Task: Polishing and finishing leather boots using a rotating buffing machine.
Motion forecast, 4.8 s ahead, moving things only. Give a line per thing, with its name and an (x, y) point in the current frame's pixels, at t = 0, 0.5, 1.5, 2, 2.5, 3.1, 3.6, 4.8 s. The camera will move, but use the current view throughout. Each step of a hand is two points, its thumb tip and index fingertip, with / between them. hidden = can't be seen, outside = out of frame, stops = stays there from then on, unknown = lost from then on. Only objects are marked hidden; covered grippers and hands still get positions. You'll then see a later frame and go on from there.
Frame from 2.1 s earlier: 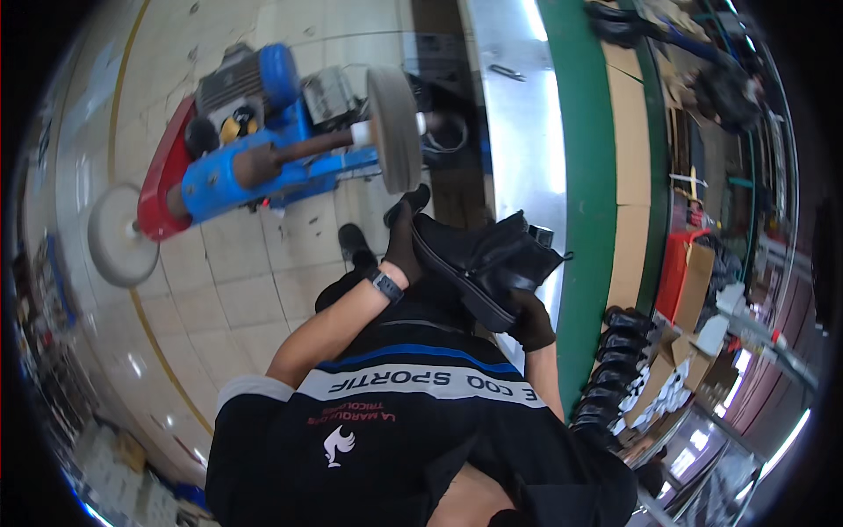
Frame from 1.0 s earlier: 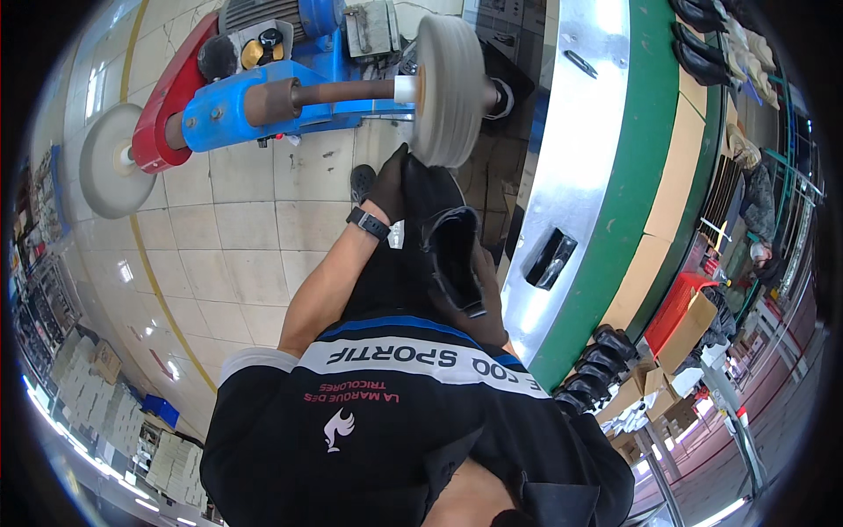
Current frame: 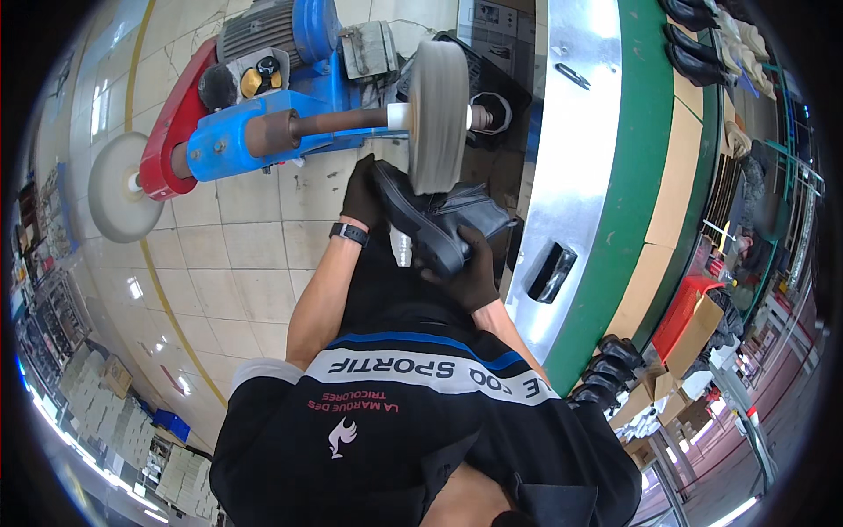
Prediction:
black leather ankle boot: (437, 217) (440, 223) (436, 242) (432, 266) (425, 283) (441, 282) (448, 254) (416, 180)
left hand: (374, 165)/(383, 161) (463, 137)/(439, 128) (407, 162)/(424, 172) (396, 183)/(410, 187) (407, 202)/(416, 187) (431, 197)/(444, 190) (433, 201)/(450, 185) (367, 182)/(381, 176)
right hand: (461, 244)/(435, 228) (405, 260)/(413, 233) (442, 209)/(421, 206) (444, 243)/(439, 231) (447, 294)/(464, 231) (496, 262)/(466, 248) (487, 225)/(483, 203) (400, 185)/(398, 155)

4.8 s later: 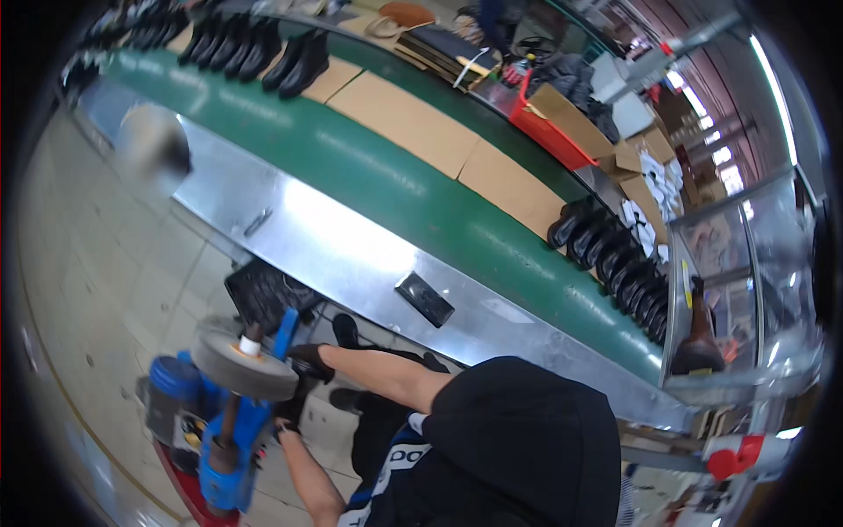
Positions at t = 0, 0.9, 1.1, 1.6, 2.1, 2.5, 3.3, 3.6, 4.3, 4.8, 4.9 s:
black leather ankle boot: (303, 378) (546, 192) (547, 208) (557, 213) stops
black polishing compound bar: (424, 299) (424, 299) (424, 299) (424, 299) (415, 289) (401, 301) (300, 393) stops
left hand: (311, 398)/(312, 385) (289, 380)/(296, 375) (296, 380)/(298, 374) (298, 417)/(294, 406) (321, 472)/(325, 469) (314, 441)/(316, 436) (341, 478)/(344, 473) (313, 467)/(315, 462) (256, 453)/(259, 447) (268, 469)/(270, 464) (270, 470)/(272, 464)
right hand: (316, 381)/(295, 368) (536, 215)/(528, 215) (525, 232)/(524, 227) (477, 246)/(473, 247) (424, 301)/(440, 278) (417, 303)/(427, 272) (325, 387)/(318, 350) (326, 386)/(318, 347) (310, 398)/(303, 362) stops

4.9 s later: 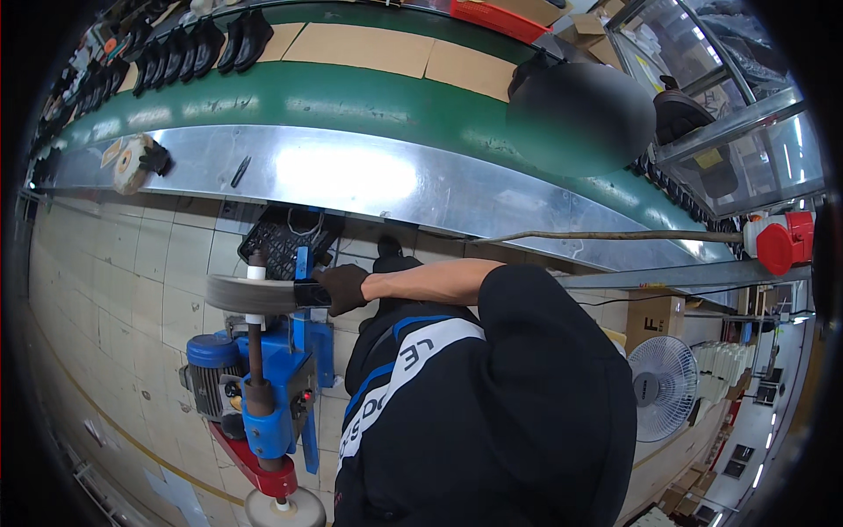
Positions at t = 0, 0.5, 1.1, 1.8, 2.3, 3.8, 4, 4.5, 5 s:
black polishing compound bar: (314, 294) (391, 188) (384, 186) stops
black leather ankle boot: (253, 40) (253, 40) (264, 49) (221, 140) (310, 262) (328, 319) (322, 319) (343, 286) (318, 317)
left hand: (327, 416)/(330, 412) (335, 397)/(338, 394) (319, 415)/(325, 417) (286, 204)/(210, 212) (287, 317)/(285, 287) (319, 303)/(326, 283) (318, 296)/(317, 275) (322, 306)/(329, 282) (289, 349)/(292, 340)
right hand: (335, 307)/(322, 280) (402, 211)/(405, 194) (262, 43)/(265, 26) (279, 75)/(280, 78) (391, 179)/(370, 151) (379, 320)/(325, 295) (352, 310)/(315, 301) (377, 289)/(358, 269) (342, 268)/(341, 295)

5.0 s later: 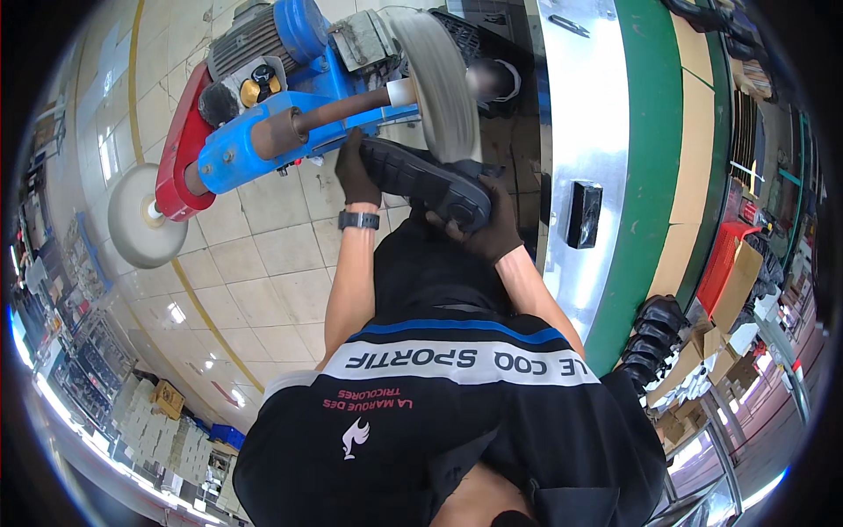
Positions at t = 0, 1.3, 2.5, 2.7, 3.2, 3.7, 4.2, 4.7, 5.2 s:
black leather ankle boot: (428, 182) (454, 201) (471, 215) (476, 208) (478, 200) (441, 187) (418, 162) (454, 191) (496, 228)
left hand: (355, 134)/(365, 130) (418, 143)/(427, 136) (441, 186)/(449, 174) (438, 174)/(451, 165) (445, 176)/(452, 166) (402, 157)/(409, 157) (387, 141)/(394, 137) (403, 170)/(411, 168) (457, 233)/(444, 230)
right hand: (485, 182)/(448, 182) (462, 193)/(440, 191) (486, 248)/(481, 207) (502, 227)/(475, 214) (509, 217)/(509, 183) (479, 166)/(452, 164) (450, 142)/(426, 140) (496, 170)/(467, 175) (578, 331)/(585, 231)

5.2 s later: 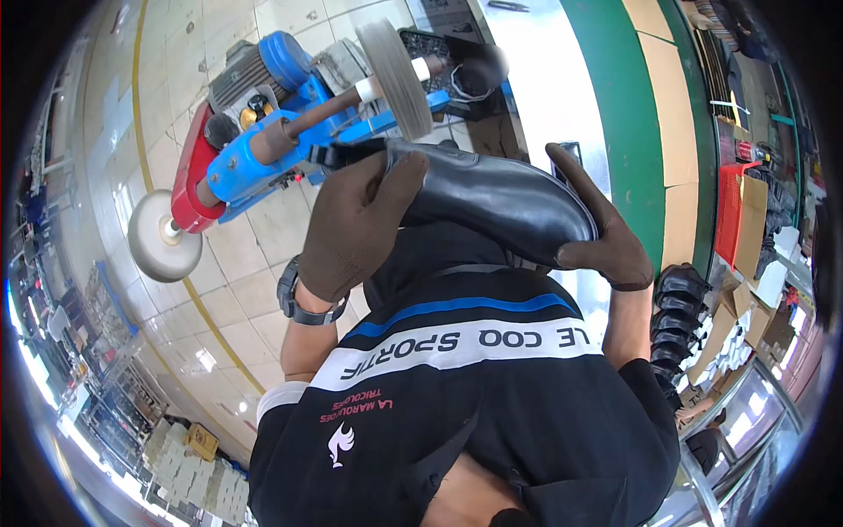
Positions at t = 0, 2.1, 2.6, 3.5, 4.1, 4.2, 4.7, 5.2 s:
black leather ankle boot: (481, 198) (685, 268) stops
black leather ankle boot: outside outside outside (619, 88) (482, 202) (471, 201) (451, 191) (403, 186)
left hand: (411, 168)/(409, 178) (498, 131)/(492, 84) (505, 155)/(500, 96) (518, 68)/(493, 37) (407, 145)/(436, 139) (404, 145)/(427, 138) (393, 141)/(413, 130) (397, 157)/(437, 161)
right hand: (564, 252)/(549, 160) (629, 173)/(629, 175) outside (672, 140)/(710, 124) (485, 260)/(486, 235) (476, 259)/(475, 229) (446, 244)/(448, 213) (424, 221)/(423, 164)

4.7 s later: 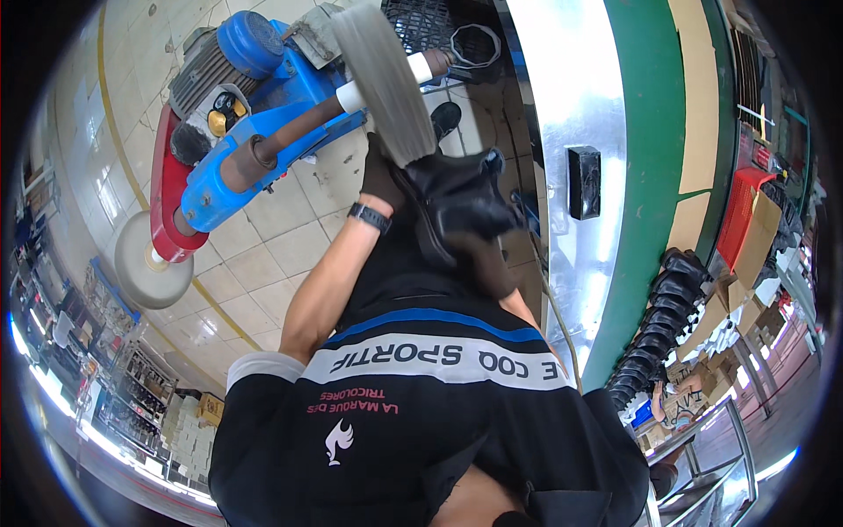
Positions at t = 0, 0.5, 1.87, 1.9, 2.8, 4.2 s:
black leather ankle boot: (454, 204) (404, 214) (402, 171) (404, 170) (442, 203) (426, 191)
left hand: (386, 137)/(409, 121) (392, 162)/(438, 162) (375, 116)/(352, 112) (390, 110)/(364, 105) (379, 156)/(398, 155) (362, 153)/(385, 149)
right hand: (448, 253)/(450, 220) (427, 251)/(423, 186) (455, 168)/(432, 175) (451, 170)/(428, 176) (455, 195)/(433, 190) (435, 268)/(442, 190)

